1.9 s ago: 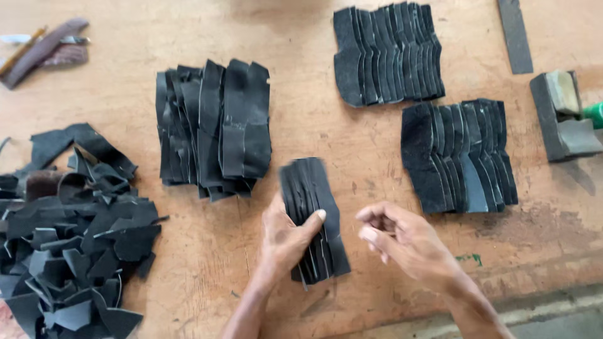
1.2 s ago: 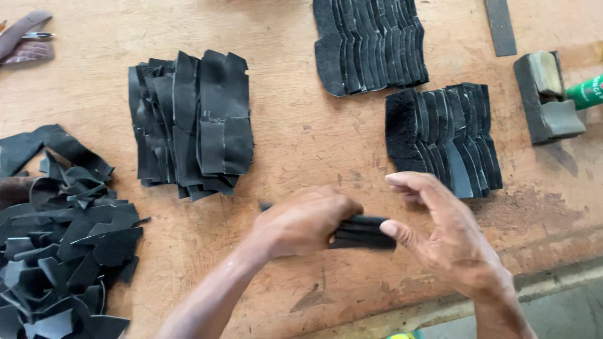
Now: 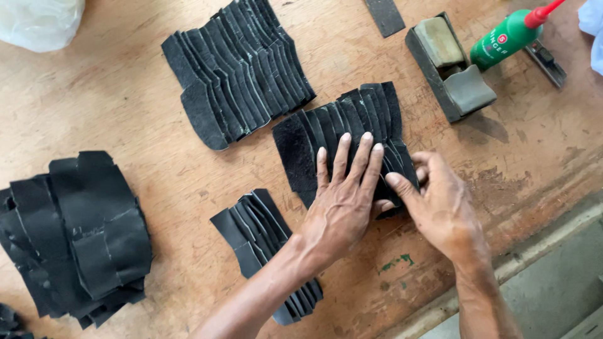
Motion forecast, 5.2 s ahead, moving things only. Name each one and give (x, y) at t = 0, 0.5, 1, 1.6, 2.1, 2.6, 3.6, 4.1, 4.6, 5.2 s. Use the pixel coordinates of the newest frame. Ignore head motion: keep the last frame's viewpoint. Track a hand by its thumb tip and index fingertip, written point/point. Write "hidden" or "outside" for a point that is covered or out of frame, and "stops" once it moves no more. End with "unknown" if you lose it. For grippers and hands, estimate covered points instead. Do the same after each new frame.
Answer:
fanned stack of curved black leather pieces: (344, 149) (382, 164) (379, 153) (345, 168) (331, 239) outside outside (168, 335) stops
large stack of joined black leather panels: (77, 238) (77, 238) (77, 238) (77, 238) (77, 238) (77, 238) (56, 230) (19, 227) stops
left hand: (394, 200)/(379, 145) (361, 201)/(382, 155) (365, 204)/(360, 148) (313, 234)/(336, 166) (323, 336)/(310, 259) outside (137, 252)/(94, 231) (102, 259)/(31, 234) (216, 301)/(157, 262) (199, 315)/(197, 297)
right hand: (394, 178)/(422, 160) (434, 184)/(461, 164) (430, 176)/(459, 152) (384, 192)/(388, 163) (386, 269)/(367, 201) outside outside outside/(187, 316) (245, 286)/(245, 243) (233, 263)/(247, 253)

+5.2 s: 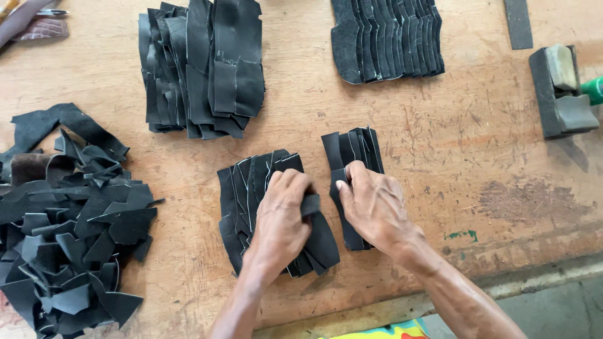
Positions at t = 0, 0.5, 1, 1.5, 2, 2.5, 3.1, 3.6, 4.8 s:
wide curved black leather piece: (316, 221) (305, 218) (307, 203) (259, 202) (319, 204) (336, 205) (314, 189) (317, 194) (320, 194)
narrow black leather strip: (340, 191) (344, 191) (330, 178) (349, 188) (370, 183) (403, 203) (361, 181) (354, 186) (350, 190)
left hand: (299, 211)/(309, 192) (313, 191)/(313, 196) (310, 182)/(318, 190) (264, 178)/(271, 169) (328, 190)/(337, 182) (339, 197)/(337, 161) (319, 189)/(317, 166) (322, 191)/(315, 168) (325, 194)/(316, 168)
right hand: (338, 181)/(351, 178) (349, 185)/(358, 183) (322, 199)/(339, 179) (344, 201)/(336, 192) (375, 184)/(371, 179) (399, 197)/(392, 160) (361, 191)/(357, 169) (350, 192)/(346, 174) (347, 195)/(343, 178)

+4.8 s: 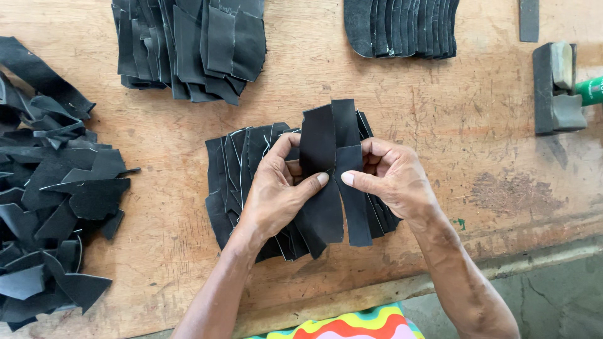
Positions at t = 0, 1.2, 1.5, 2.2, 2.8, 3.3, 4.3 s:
wide curved black leather piece: (321, 174) (320, 179) (322, 177) (318, 180) (318, 181) (322, 186) (320, 190)
narrow black leather strip: (351, 172) (351, 183) (353, 184) (349, 185) (349, 186) (352, 191) (349, 195)
left hand: (328, 175)/(319, 147) (327, 181)/(316, 148) (333, 182)/(329, 153) (326, 173)/(320, 159) (328, 172)/(321, 158) (337, 179)/(334, 152) (331, 175)/(328, 159)
right hand: (347, 178)/(345, 159) (344, 187)/(337, 164) (347, 185)/(338, 170) (343, 184)/(335, 170) (343, 182)/(335, 171) (346, 186)/(337, 176) (349, 180)/(341, 168)

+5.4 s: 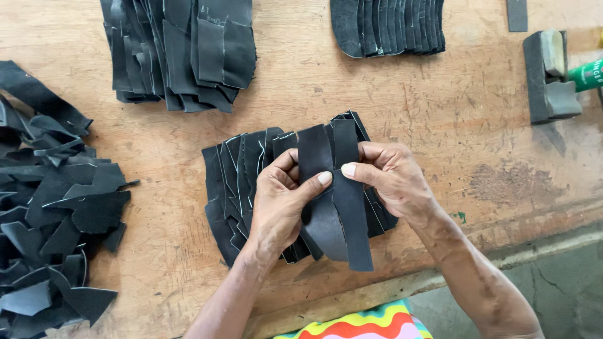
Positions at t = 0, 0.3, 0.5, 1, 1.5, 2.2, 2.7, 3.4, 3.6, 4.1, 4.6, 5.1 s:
wide curved black leather piece: (318, 192) (318, 192) (318, 192) (326, 204) (330, 202) (329, 206) (330, 199) (329, 211) (329, 208) (327, 206) (333, 216) (332, 217)
narrow black leather strip: (350, 194) (349, 194) (348, 194) (356, 206) (359, 203) (357, 210) (357, 203) (357, 215) (355, 212) (352, 211) (360, 222) (358, 225)
left hand: (329, 174)/(322, 160) (329, 176)/(323, 160) (332, 178)/(324, 161) (328, 168)/(335, 155) (340, 184)/(340, 163) (342, 181)/(342, 166) (341, 182)/(338, 162) (344, 191)/(342, 160) (341, 181)/(340, 157) (339, 178)/(336, 155) (345, 191)/(344, 160) (341, 177)/(337, 157)
right hand: (348, 170)/(340, 167) (347, 171)/(343, 172) (345, 174)/(345, 177) (351, 172)/(352, 169) (353, 185)/(349, 173) (355, 178)/(353, 165) (355, 179)/(353, 166) (361, 177)/(357, 168) (358, 175)/(354, 169) (357, 173)/(354, 164) (361, 170)/(354, 164) (361, 174)/(358, 171)

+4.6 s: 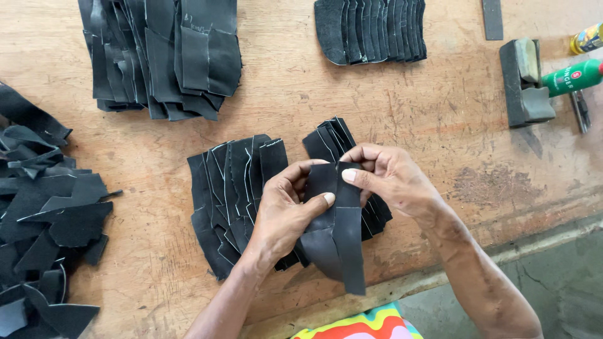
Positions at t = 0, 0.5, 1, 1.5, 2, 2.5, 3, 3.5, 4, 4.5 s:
left hand: (332, 196)/(330, 166) (328, 183)/(323, 162) (328, 182)/(322, 163) (331, 184)/(324, 161) (330, 180)/(324, 161) (328, 180)/(323, 159) (331, 183)/(331, 172) (331, 184)/(332, 180) stops
right hand: (347, 176)/(341, 170) (348, 179)/(344, 177) (347, 179)/(343, 175) (344, 180)/(343, 180) (344, 178)/(343, 179) (343, 177)/(341, 180) (345, 175)/(341, 181) (342, 177)/(340, 184) stops

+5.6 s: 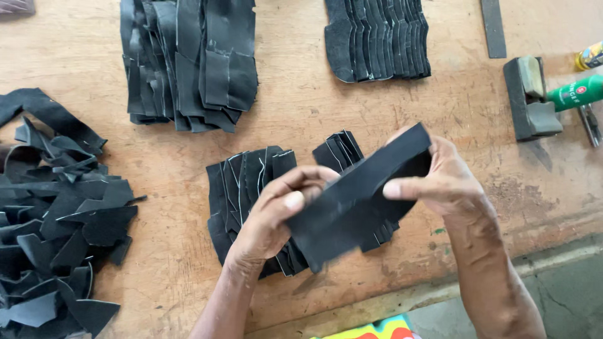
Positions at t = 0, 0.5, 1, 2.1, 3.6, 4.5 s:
wide curved black leather piece: (363, 205) (357, 204) (357, 193) (360, 189) (360, 198) (372, 206)
narrow black leather strip: (351, 179) (328, 195) (324, 195) (326, 185) (331, 189) (341, 202)
left hand: (300, 199)/(328, 179) (338, 203)/(340, 187) (336, 195)/(332, 183) (335, 192)/(332, 174) (337, 192)/(338, 174) (346, 200)/(345, 173)
right hand: (390, 191)/(388, 158) (358, 202)/(346, 175) (352, 190)/(346, 172) (350, 189)/(350, 173) (362, 191)/(354, 185) (365, 198)/(362, 190)

